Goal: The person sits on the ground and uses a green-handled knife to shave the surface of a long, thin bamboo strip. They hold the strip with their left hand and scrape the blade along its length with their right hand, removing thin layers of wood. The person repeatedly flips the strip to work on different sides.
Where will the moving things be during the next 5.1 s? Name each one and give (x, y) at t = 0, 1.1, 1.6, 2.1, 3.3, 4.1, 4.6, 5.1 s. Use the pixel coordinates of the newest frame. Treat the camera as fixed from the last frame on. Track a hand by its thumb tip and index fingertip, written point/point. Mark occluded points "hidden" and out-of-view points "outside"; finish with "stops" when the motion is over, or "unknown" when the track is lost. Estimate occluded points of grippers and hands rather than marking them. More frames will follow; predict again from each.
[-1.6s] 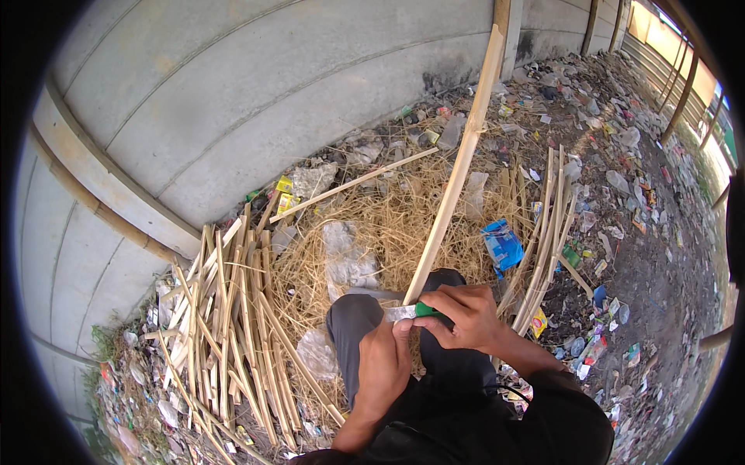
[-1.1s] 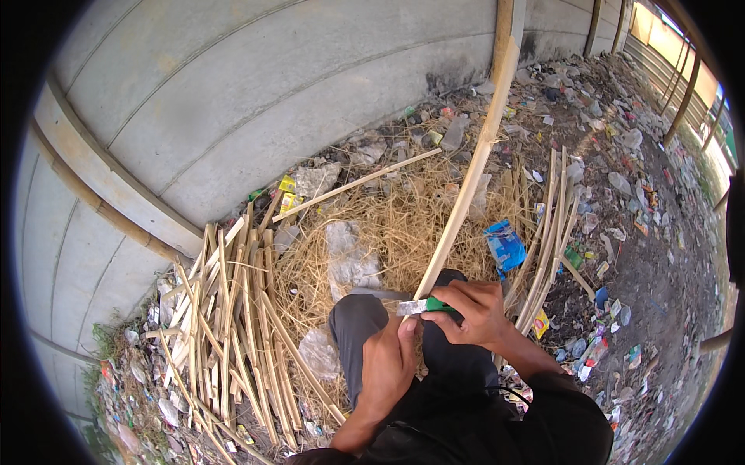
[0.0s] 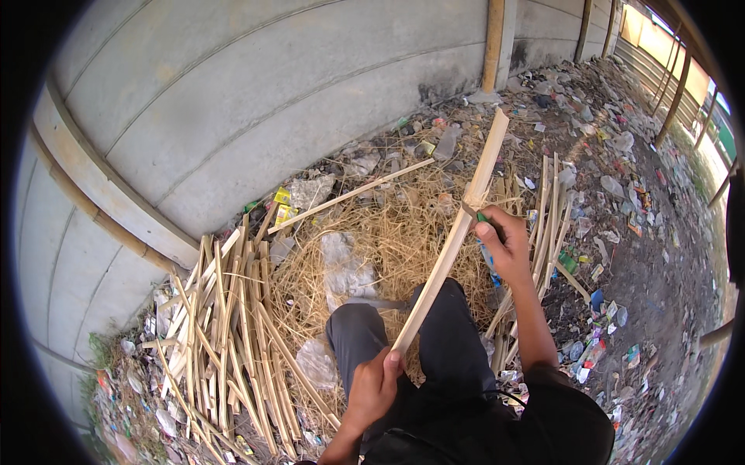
long bamboo strip: (454, 242) (468, 229) (477, 209) (476, 194) (463, 194) (465, 203) (480, 239) (455, 214)
green-handled knife: (481, 217) (506, 221) (508, 221) (500, 224) (426, 322) (452, 280) (529, 159) (487, 233)
left hand: (395, 351)/(400, 366) (394, 368)/(392, 359) (408, 348)/(415, 347) (407, 344)/(413, 348) (408, 340)/(398, 336) (404, 346)/(399, 346) (400, 379)/(391, 381) (395, 356)/(399, 364)
right hand: (478, 224)/(477, 222) (483, 210)/(481, 224) (479, 217)/(472, 213) (497, 229)/(480, 220) (416, 335)/(425, 311) (438, 289)/(453, 272) (524, 159)/(526, 162) (485, 237)/(486, 231)

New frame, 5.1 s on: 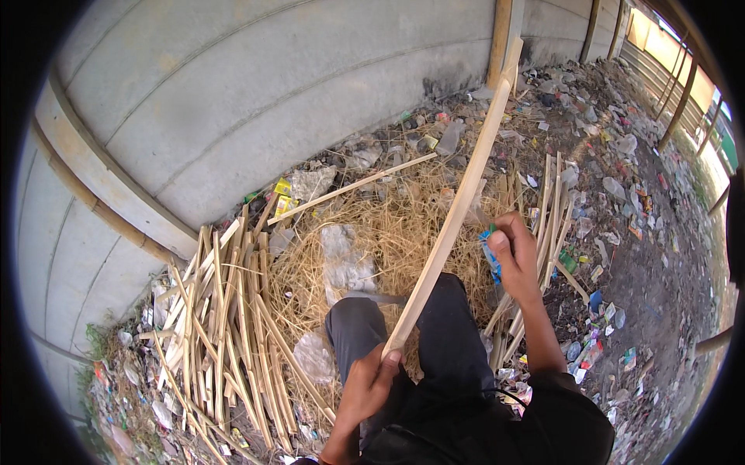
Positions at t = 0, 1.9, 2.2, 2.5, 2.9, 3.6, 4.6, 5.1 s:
long bamboo strip: (460, 209) (462, 197) (463, 197) (463, 197) (471, 234) (466, 191) (454, 195) (436, 200)
green-handled knife: (491, 230) (440, 289) (441, 285) (441, 287) (520, 212) (422, 322) (433, 291) (441, 291)
left hand: (395, 351)/(399, 360) (403, 338)/(404, 348) (401, 341)/(400, 350) (400, 342)/(398, 350) (395, 370)/(396, 380) (404, 331)/(407, 341) (395, 335)/(396, 345) (381, 343)/(396, 349)
right hand: (490, 234)/(490, 228) (429, 300)/(444, 285) (430, 297)/(445, 282) (430, 297)/(443, 282) (514, 212)/(510, 215) (417, 335)/(424, 315) (430, 294)/(438, 280) (437, 296)/(444, 281)

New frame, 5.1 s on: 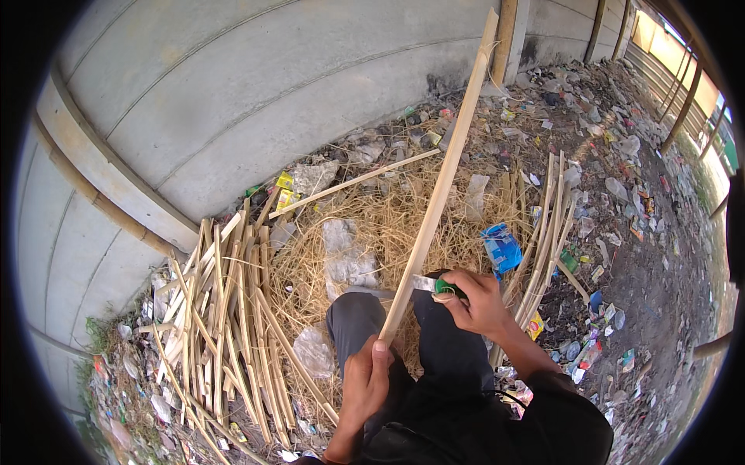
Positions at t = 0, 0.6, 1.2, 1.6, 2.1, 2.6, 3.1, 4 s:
long bamboo strip: (439, 195) (446, 189) (465, 205) (459, 218) (431, 246) (417, 251) (399, 260) (396, 259)
green-handled knife: (442, 287) (416, 316) (478, 241) (489, 221) (496, 170) (481, 150) (467, 158) (476, 162)
left hand: (381, 339)/(397, 345) (398, 332)/(397, 332) (400, 348)/(394, 332) (390, 355)/(383, 340) (369, 369)/(361, 359) (364, 369)/(360, 362) (355, 366)/(345, 357) (333, 369)/(318, 355)
right hand: (438, 292)/(445, 277) (411, 327)/(418, 308) (461, 258)/(472, 247) (480, 229)/(488, 221) (490, 172)/(494, 170) (476, 154)/(482, 149) (466, 159)/(472, 158) (464, 166)/(461, 155)

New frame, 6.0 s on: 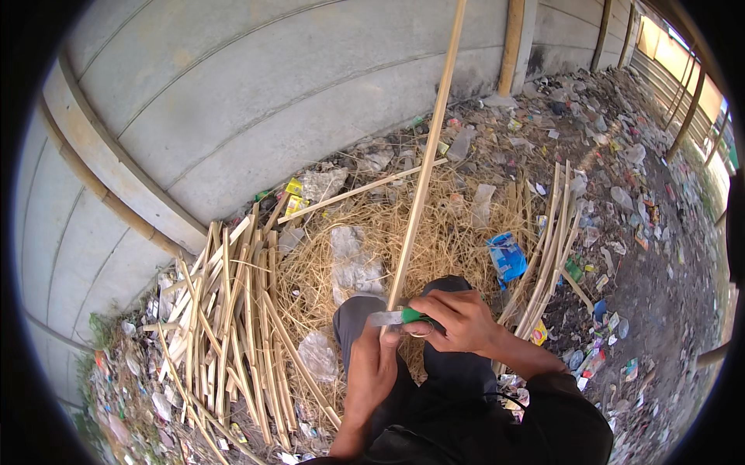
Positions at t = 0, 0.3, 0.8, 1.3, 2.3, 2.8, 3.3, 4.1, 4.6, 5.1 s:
long bamboo strip: (421, 191) (419, 190) (438, 190) (449, 226) (419, 256) (429, 201) (450, 197) (450, 212) (451, 244) (433, 255)
green-handled knife: (409, 315) (410, 314) (431, 292) (485, 196) (530, 218) (458, 260) (422, 307) (456, 263) (509, 183) (525, 152)
left hand: (393, 328)/(396, 322) (398, 326)/(389, 320) (405, 333)/(396, 331) (401, 359)/(390, 356) (367, 365)/(372, 378) (387, 331)/(395, 342) (399, 324)/(396, 327) (403, 332)/(390, 329) (391, 358)/(380, 355) (360, 368)/(347, 363)
right hand: (407, 329)/(413, 304) (406, 329)/(414, 306) (422, 306)/(433, 286) (476, 205)/(481, 199) (523, 228)/(534, 219) (454, 270)/(461, 255) (417, 320)/(427, 302) (447, 274)/(458, 260) (504, 186)/(508, 185) (522, 154)/(526, 153)

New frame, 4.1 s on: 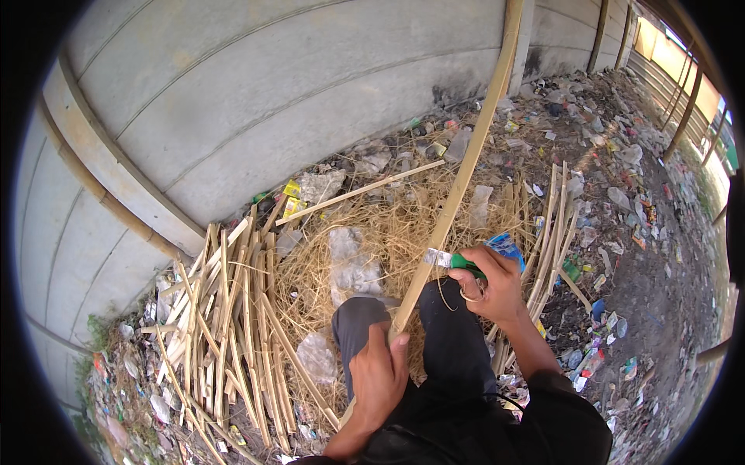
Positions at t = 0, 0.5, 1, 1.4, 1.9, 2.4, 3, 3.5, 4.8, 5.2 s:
long bamboo strip: (451, 210) (452, 243) (434, 254) (434, 257) (354, 220) (440, 195) (442, 195) (440, 202) (448, 202) (446, 203)
green-handled knife: (458, 262) (510, 182) (526, 152) (524, 154) (525, 191) (412, 307) (418, 304) (447, 265) (422, 314) (432, 300)
left hand: (404, 331)/(391, 328) (392, 357)/(381, 354) (360, 368)/(348, 363) (353, 368)/(342, 363) (328, 346)/(342, 361) (386, 325)/(395, 335) (394, 324)/(388, 318) (391, 332)/(385, 334) (408, 334)/(385, 331) (408, 336)/(388, 334)
right hand: (448, 272)/(459, 259) (504, 186)/(508, 184) (522, 153)/(527, 153) (527, 153)/(530, 151) (518, 196)/(522, 194) (406, 317)/(416, 300) (416, 315)/(424, 298) (438, 275)/(449, 262) (418, 324)/(426, 305) (427, 308)/(437, 292)

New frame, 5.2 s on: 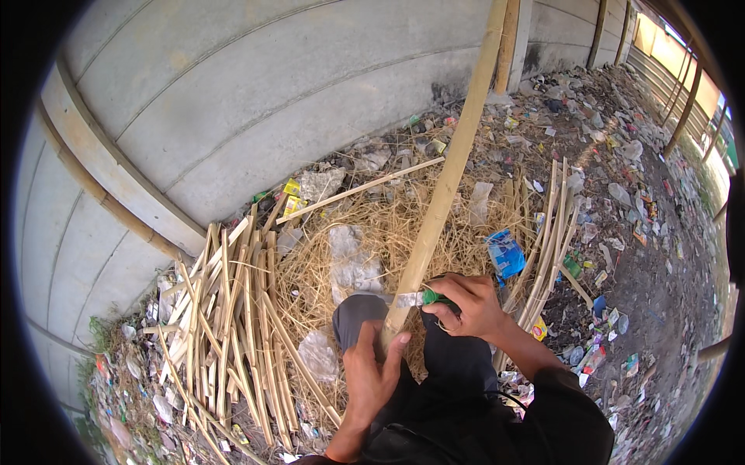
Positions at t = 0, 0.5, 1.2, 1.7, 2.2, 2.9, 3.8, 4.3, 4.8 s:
long bamboo strip: (442, 201) (447, 212) (435, 259) (409, 266) (384, 222) (380, 209) (392, 205) (406, 199) (400, 170)
green-handled knife: (430, 298) (465, 245) (514, 151) (549, 147) (505, 242) (509, 281) (513, 217) (502, 225) (457, 227)
left hand: (406, 334)/(386, 333) (396, 353)/(379, 353) (370, 378)/(360, 380) (345, 379)/(336, 384) (340, 349)/(354, 366) (344, 342)/(362, 359) (348, 342)/(365, 360) (359, 334)/(375, 351) (421, 286)/(394, 284)
right hand: (425, 306)/(434, 289) (456, 256)/(465, 242) (511, 152)/(512, 153) (545, 146)/(547, 146) (499, 250)/(494, 242) (508, 292)/(515, 273) (517, 241)/(513, 206) (497, 238)/(488, 203) (427, 254)/(468, 197)

